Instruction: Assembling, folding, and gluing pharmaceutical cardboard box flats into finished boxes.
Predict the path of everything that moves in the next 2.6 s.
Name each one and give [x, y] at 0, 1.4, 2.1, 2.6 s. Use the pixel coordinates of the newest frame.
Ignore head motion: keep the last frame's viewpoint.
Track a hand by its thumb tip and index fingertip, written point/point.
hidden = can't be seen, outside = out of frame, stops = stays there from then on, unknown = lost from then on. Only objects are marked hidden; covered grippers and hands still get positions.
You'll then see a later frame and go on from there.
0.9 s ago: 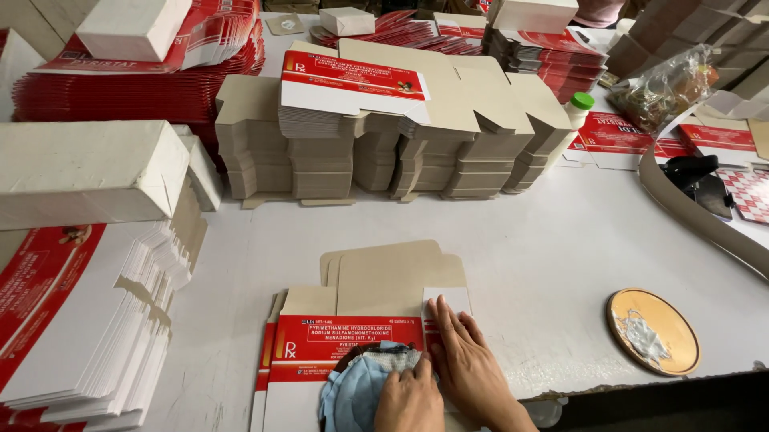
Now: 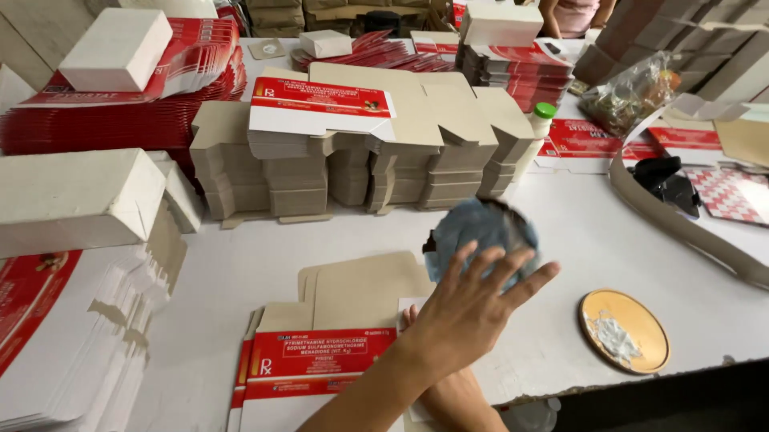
crumpled light blue cloth: [481, 242] [439, 251] stops
red, white and beige cardboard box flat: [375, 107] [343, 111] [361, 356] [354, 340]
left hand: [487, 293]/[542, 264] [403, 382]/[392, 326] [317, 337]/[315, 294] [266, 321]/[267, 294]
right hand: [408, 357]/[410, 315] [385, 165]/[362, 117] [408, 374]/[407, 309] [386, 376]/[397, 307]

